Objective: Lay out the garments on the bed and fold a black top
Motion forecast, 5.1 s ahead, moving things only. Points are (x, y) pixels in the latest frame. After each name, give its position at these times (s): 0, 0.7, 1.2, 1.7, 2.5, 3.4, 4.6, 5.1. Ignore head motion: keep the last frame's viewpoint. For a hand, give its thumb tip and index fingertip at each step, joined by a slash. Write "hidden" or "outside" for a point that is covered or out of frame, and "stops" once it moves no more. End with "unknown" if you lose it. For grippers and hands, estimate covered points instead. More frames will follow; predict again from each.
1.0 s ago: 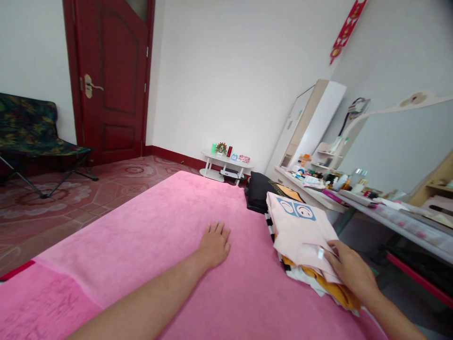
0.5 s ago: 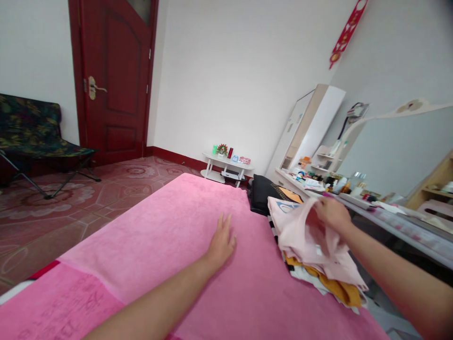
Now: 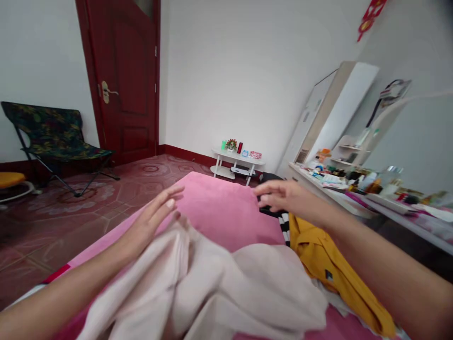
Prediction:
pale pink printed sweatshirt: (212, 288) (213, 297) (225, 199) (201, 258) (200, 211) (194, 231) (195, 193) (190, 197)
left hand: (176, 197)/(184, 189) (169, 254)/(174, 246) (157, 197)/(156, 191) unknown
right hand: (262, 202)/(255, 197) (283, 273)/(289, 268) (293, 231)/(304, 232) (279, 240)/(289, 241) (254, 209)/(254, 201) (227, 221)/(218, 196) (213, 214)/(217, 205) (258, 276)/(248, 268)

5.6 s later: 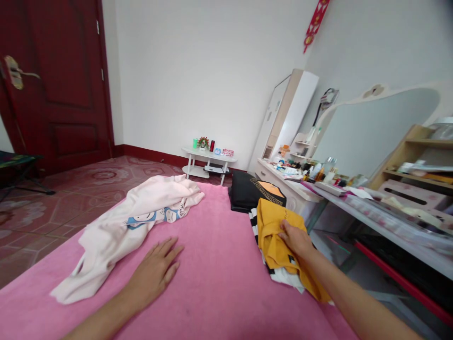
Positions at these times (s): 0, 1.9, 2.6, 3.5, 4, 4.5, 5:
mustard yellow top: (283, 241) (134, 315) (127, 308) (115, 221) (135, 225) stops
left hand: (177, 263)/(184, 247) (89, 310)/(102, 269) outside/(133, 306) (114, 243)/(112, 220) (139, 230)/(138, 217) (191, 245)/(198, 225) (194, 243)/(201, 231)
right hand: (281, 233)/(281, 229) (249, 259)/(253, 266) (229, 291)/(210, 278) (155, 223)/(162, 207) (181, 266)/(179, 247) (216, 237)/(214, 233) (212, 243)/(207, 241)

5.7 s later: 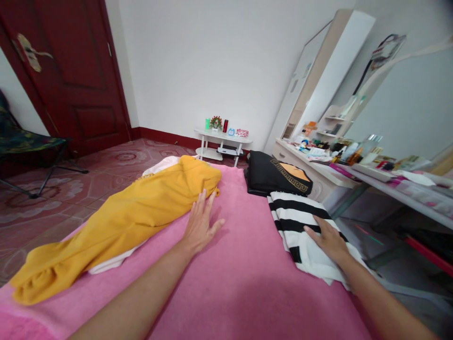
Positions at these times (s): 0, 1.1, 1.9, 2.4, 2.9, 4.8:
black and white striped top: (308, 231) (348, 231) (259, 293) (251, 281) (239, 280) (234, 295)
left hand: (223, 219)/(214, 193) (199, 205)/(199, 188) (181, 249)/(184, 238) (136, 236)/(139, 216) outside/(174, 259) (156, 311)/(147, 299)
right hand: (306, 225)/(313, 215) (332, 128)/(320, 138) (303, 241)/(309, 242) (335, 262)/(345, 266) (313, 250)/(315, 251) unknown

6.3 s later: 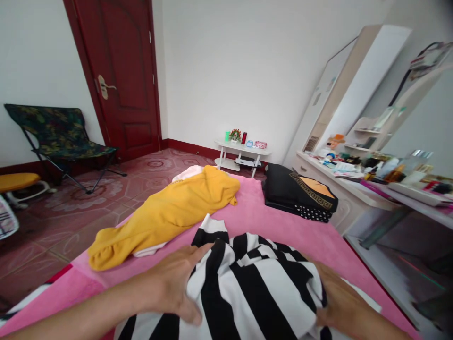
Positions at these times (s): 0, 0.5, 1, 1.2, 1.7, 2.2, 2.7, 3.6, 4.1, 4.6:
black and white striped top: (248, 288) (238, 271) (166, 223) (169, 222) (159, 218) stops
left hand: (196, 326)/(211, 246) (170, 318)/(197, 247) (155, 221)/(154, 198) (155, 223)/(154, 201) unknown
right hand: (314, 307)/(298, 259) (289, 246)/(276, 225) (197, 184)/(199, 169) (193, 197)/(196, 188) (204, 247)/(208, 227) (208, 252)/(209, 233) (208, 251)/(209, 232) (209, 253)/(209, 233) (243, 228)/(238, 224) (293, 190)/(298, 182)

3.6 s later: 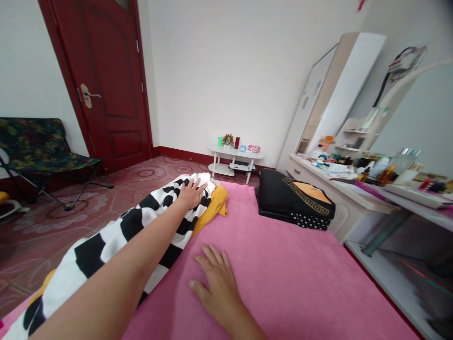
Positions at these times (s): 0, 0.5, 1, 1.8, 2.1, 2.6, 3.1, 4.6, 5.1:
black top with orange and gold print: (294, 194) (294, 194) (294, 194) (265, 230) (239, 262) (230, 273) (226, 273) (229, 264) (237, 293)
left hand: (203, 191)/(207, 183) (227, 228)/(229, 218) (229, 233)/(228, 221) (227, 229)/(225, 217) unknown
right hand: (192, 284)/(193, 257) (233, 249)/(226, 243) (287, 197)/(292, 187) unknown

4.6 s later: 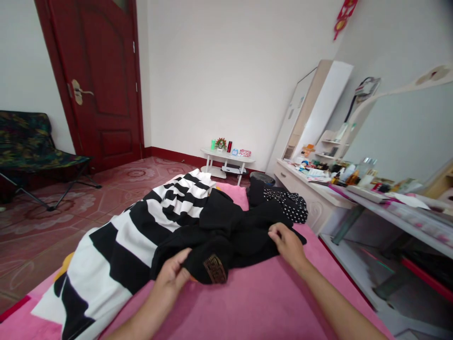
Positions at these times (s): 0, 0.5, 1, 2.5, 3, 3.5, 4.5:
black top with orange and gold print: (226, 236) (231, 260) (236, 281) hidden (212, 232) (213, 239) (171, 223)

